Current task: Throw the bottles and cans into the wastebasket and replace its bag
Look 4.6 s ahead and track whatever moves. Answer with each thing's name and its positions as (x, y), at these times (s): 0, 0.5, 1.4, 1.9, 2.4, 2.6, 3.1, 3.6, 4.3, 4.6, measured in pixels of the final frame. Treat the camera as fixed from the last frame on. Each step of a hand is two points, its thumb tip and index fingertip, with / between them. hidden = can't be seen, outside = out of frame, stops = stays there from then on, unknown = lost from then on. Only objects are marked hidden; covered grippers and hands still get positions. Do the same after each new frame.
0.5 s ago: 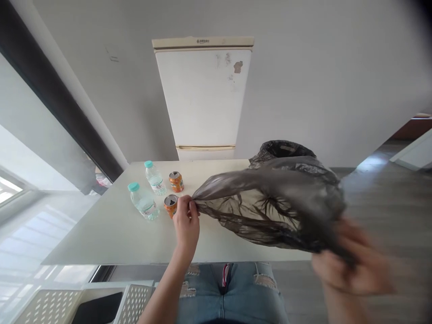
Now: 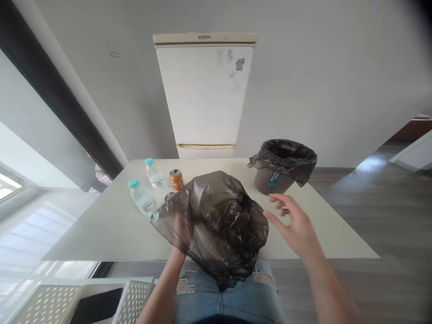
black plastic trash bag: (244, 211) (223, 217) (253, 231) (217, 220) (244, 214) (247, 216) (225, 230) (233, 221) (255, 213) (254, 212)
right hand: (265, 211)/(265, 202) (262, 183)/(259, 183) (275, 173)/(275, 177) (260, 202)/(262, 205) (299, 185)/(298, 192) (294, 196)/(295, 204) (279, 211)/(279, 216) (288, 210)/(288, 215) (302, 204)/(299, 213) (285, 203)/(293, 210)

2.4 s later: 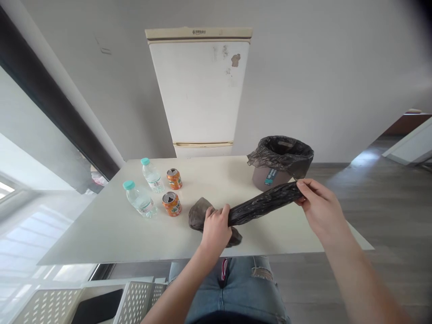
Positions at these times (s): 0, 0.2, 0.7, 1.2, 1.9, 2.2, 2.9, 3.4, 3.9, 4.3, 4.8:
black plastic trash bag: (243, 212) (245, 214) (224, 228) (232, 219) (253, 210) (253, 210) (250, 209) (236, 213) (226, 217) (230, 216) (231, 218)
left hand: (224, 225)/(230, 216) (218, 224)/(220, 218) (272, 237)/(257, 207) (266, 220)/(259, 205) (234, 222)/(228, 209) (232, 222)/(229, 211) (225, 223)/(225, 212) (220, 229)/(226, 215) (212, 224)/(218, 220) (232, 222)/(233, 206) (230, 223)/(230, 207)
right hand: (297, 182)/(296, 189) (292, 193)/(293, 201) (277, 208)/(277, 213) (286, 207)/(286, 212) (300, 200)/(297, 209) (284, 200)/(291, 207) (270, 198)/(270, 191) (225, 228)/(221, 207) (233, 220)/(227, 204) (234, 220)/(228, 202) (236, 211)/(235, 199)

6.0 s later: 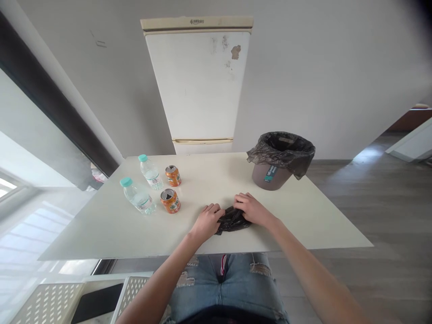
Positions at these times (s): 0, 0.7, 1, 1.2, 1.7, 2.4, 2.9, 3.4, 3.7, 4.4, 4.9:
black plastic trash bag: (232, 219) (229, 229) (237, 237) (246, 233) (244, 215) (224, 224) (222, 219) (223, 219) (256, 211) (302, 213) (320, 220)
left hand: (216, 219)/(223, 217) (216, 231)/(223, 230) (213, 239)/(225, 238) (216, 237)/(227, 237) (225, 222)/(233, 220) (214, 219)/(220, 217) (206, 217)/(212, 216) stops
right hand: (246, 208)/(238, 212) (251, 232)/(239, 226) (255, 250)/(250, 258) (244, 247)/(231, 255) (250, 205)/(249, 201) (229, 225)/(217, 209) (218, 227)/(210, 212) (218, 227)/(211, 212) (251, 218)/(243, 204) (295, 217)/(290, 202) (247, 219)/(247, 225)

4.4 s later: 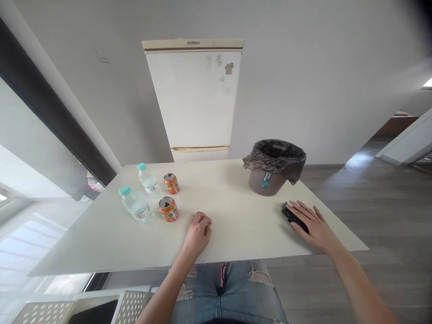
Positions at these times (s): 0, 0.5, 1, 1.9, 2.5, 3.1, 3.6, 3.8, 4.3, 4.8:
black plastic trash bag: (295, 217) (287, 222) stops
right hand: (293, 222)/(287, 207) (245, 226)/(246, 232) (245, 225)/(247, 231) (246, 226)/(247, 232) (277, 234)/(270, 227) (244, 224)/(244, 230) (246, 225)/(247, 231) (246, 225)/(247, 230) (245, 226)/(246, 231) (270, 171)/(274, 160)

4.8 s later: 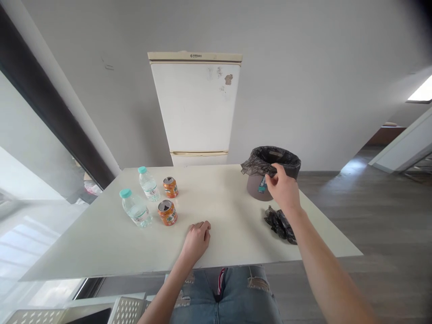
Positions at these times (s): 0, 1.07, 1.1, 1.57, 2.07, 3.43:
wastebasket with black liner: (269, 172) (266, 174) (264, 174) (234, 185) (215, 188) (216, 190)
clear bottle with teal cap: (136, 209) (136, 209) (136, 209) (136, 209) (136, 209) (176, 141)
left hand: (204, 232)/(210, 231) (204, 232)/(210, 231) (204, 232)/(210, 231) (204, 232)/(210, 231) (204, 233)/(210, 231) (185, 142)/(164, 122)
right hand: (267, 176)/(271, 166) (266, 172)/(266, 168) (265, 172)/(264, 168) (238, 190)/(235, 185) (215, 197)/(212, 193) (249, 225)/(248, 218)

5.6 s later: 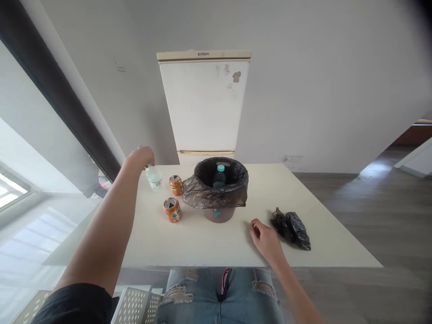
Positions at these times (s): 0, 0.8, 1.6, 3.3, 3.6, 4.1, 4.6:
clear bottle with teal cap: (153, 176) (230, 177) (232, 183) stops
orange soda can: (176, 185) (176, 185) (176, 185) (176, 185) (176, 185) (176, 185) (168, 170)
left hand: (168, 151)/(158, 152) (232, 172)/(236, 169) (183, 167)/(176, 161) (225, 185)/(222, 180) (216, 189)/(217, 182) (174, 181)/(166, 163) (171, 172)/(163, 163)

